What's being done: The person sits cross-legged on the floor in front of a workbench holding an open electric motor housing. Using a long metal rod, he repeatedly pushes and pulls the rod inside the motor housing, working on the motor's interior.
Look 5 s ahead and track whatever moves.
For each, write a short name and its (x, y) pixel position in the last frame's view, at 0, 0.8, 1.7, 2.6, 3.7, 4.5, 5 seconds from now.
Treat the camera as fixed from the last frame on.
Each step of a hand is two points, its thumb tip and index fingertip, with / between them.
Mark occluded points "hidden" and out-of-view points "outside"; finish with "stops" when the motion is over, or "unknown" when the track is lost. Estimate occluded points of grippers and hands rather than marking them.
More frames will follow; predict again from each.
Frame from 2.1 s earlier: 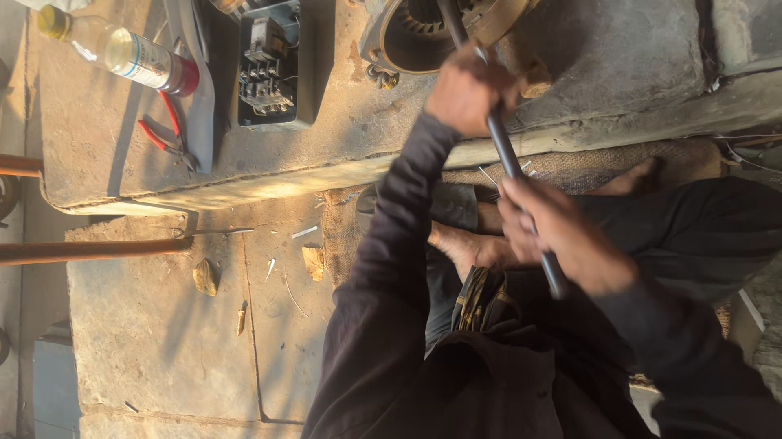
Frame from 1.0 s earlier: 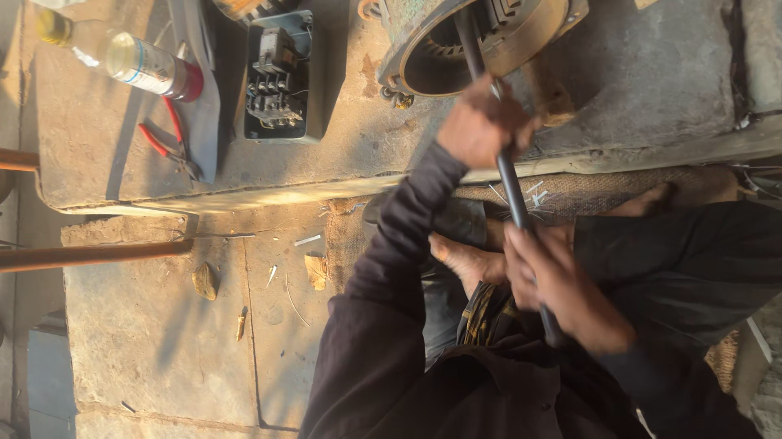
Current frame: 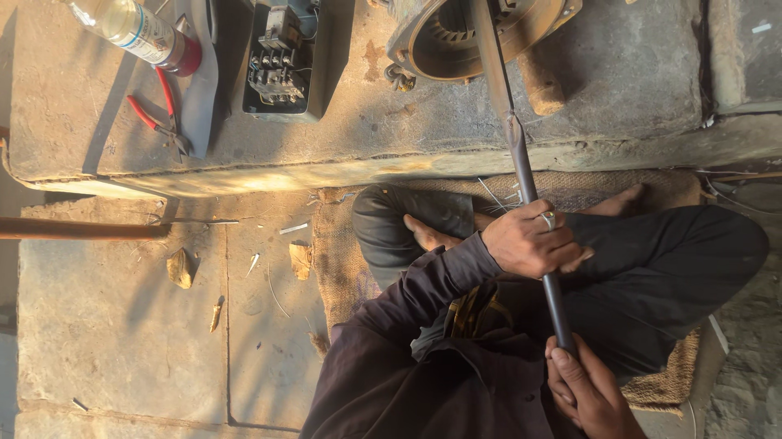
long metal rod with flat file end: (523, 168) (509, 110) (513, 125) (510, 117) (503, 109) (499, 88) (489, 79)
left hand: (584, 252)/(561, 247) (575, 181)/(550, 184) (553, 131)/(538, 136) (546, 127)/(533, 125) (539, 109)/(526, 109) (530, 85)/(522, 78) (543, 140)/(525, 132)
right hand: (559, 348)/(545, 353) (555, 285)/(533, 292) (536, 235)/(519, 244) (535, 227)/(523, 241) (513, 201)/(516, 220) (502, 152)/(507, 170) (502, 178)/(502, 196)

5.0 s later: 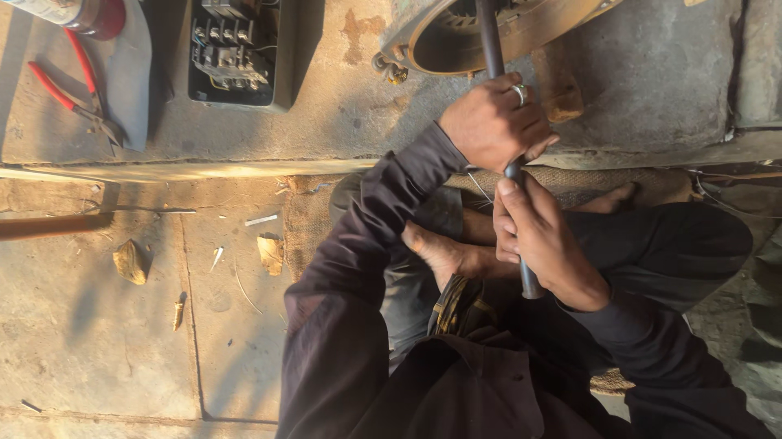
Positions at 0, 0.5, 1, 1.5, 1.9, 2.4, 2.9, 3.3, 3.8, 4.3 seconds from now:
long metal rod with flat file end: (495, 67) (503, 100) (510, 109) (493, 53) (498, 67) (512, 120) (517, 129) (502, 64) (511, 94) (495, 49)
left hand: (552, 143)/(531, 132) (562, 197)/(539, 185) (560, 235)/(539, 223) (542, 128)/(531, 117) (534, 149)/(523, 142) (555, 246)/(545, 236) (575, 278)/(554, 273) (543, 149)/(540, 136) (558, 189)/(552, 179) (536, 124)/(534, 111)
right hand: (504, 186)/(502, 206) (513, 236)/(510, 253) (526, 269)/(516, 288) (506, 171)/(499, 190) (506, 188)/(498, 203) (532, 283)/(515, 296) (548, 324)/(530, 335) (517, 193)/(510, 214) (520, 224)/(514, 248) (501, 168)/(500, 185)

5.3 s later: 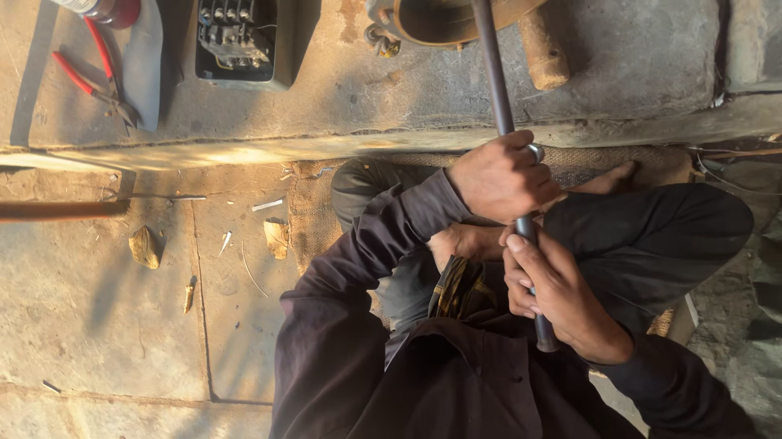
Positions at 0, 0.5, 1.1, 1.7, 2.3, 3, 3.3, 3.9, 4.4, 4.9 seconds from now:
long metal rod with flat file end: (500, 100) (501, 83) (503, 103) (505, 53) (494, 69) (490, 35) (495, 102) (492, 61) (494, 50) (504, 46)
left hand: (549, 209)/(546, 196) (555, 183)/(551, 169) (571, 232)/(554, 226) (560, 153)/(544, 145) (570, 211)/(548, 200) (538, 174)/(543, 152) (548, 232)/(553, 224) (555, 172)/(534, 165) (566, 161)/(539, 158) (576, 141)/(562, 135)
right hand: (521, 253)/(507, 264) (518, 226)/(503, 238) (521, 268)/(506, 280) (548, 185)/(519, 208) (534, 236)/(522, 262) (524, 185)/(511, 211) (524, 257)/(509, 285) (519, 214)/(507, 235) (528, 209)/(514, 230) (533, 195)/(517, 214)

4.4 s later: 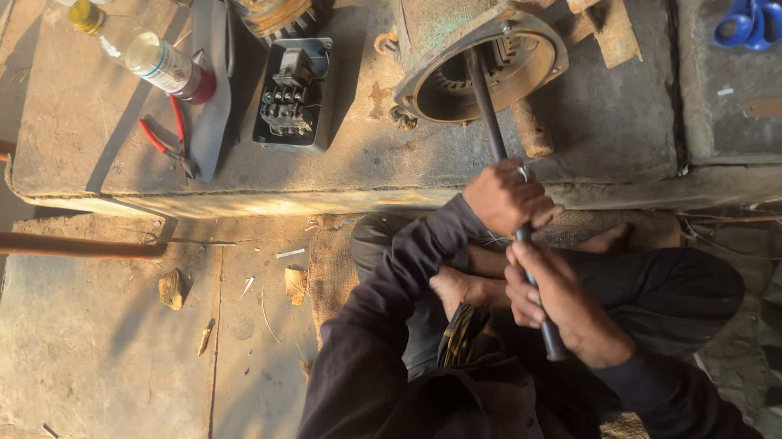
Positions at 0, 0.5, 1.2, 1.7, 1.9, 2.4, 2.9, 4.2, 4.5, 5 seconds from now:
long metal rod with flat file end: (492, 128) (499, 123) (495, 171) (501, 167) (511, 197) (494, 146) (548, 247) (503, 148) (509, 150) (533, 179)
left hand: (558, 217)/(534, 215) (564, 200)/(552, 195) (557, 282)/(544, 278) (568, 296)/(548, 286) (587, 335)/(569, 325) (549, 262)/(553, 253) outside/(606, 420) (550, 229)/(548, 223) (558, 223)/(546, 215) (640, 339)/(639, 320)
right hand: (527, 258)/(516, 277) (529, 243)/(516, 261) (517, 314)/(509, 332) (535, 333)/(530, 355) (541, 346)/(535, 372) (526, 305)/(520, 321) (589, 418)/(586, 412) (524, 286)/(518, 301) (530, 270)/(518, 286) (608, 395)/(577, 384)

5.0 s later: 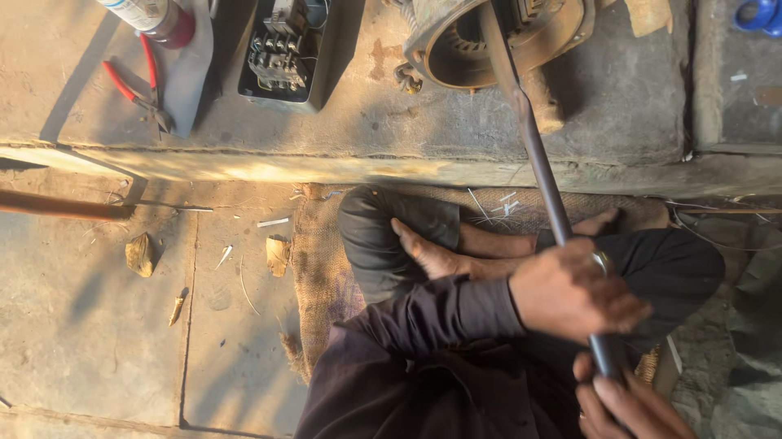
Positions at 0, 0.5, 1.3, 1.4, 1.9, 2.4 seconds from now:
long metal rod with flat file end: (536, 156) (530, 172) (502, 177) (497, 183) (491, 179) (490, 188)
left hand: (635, 319)/(636, 301) (637, 365)/(602, 349) (556, 321)/(567, 308) (540, 319)/(554, 311) (471, 296)/(509, 278) (385, 259)/(430, 219)

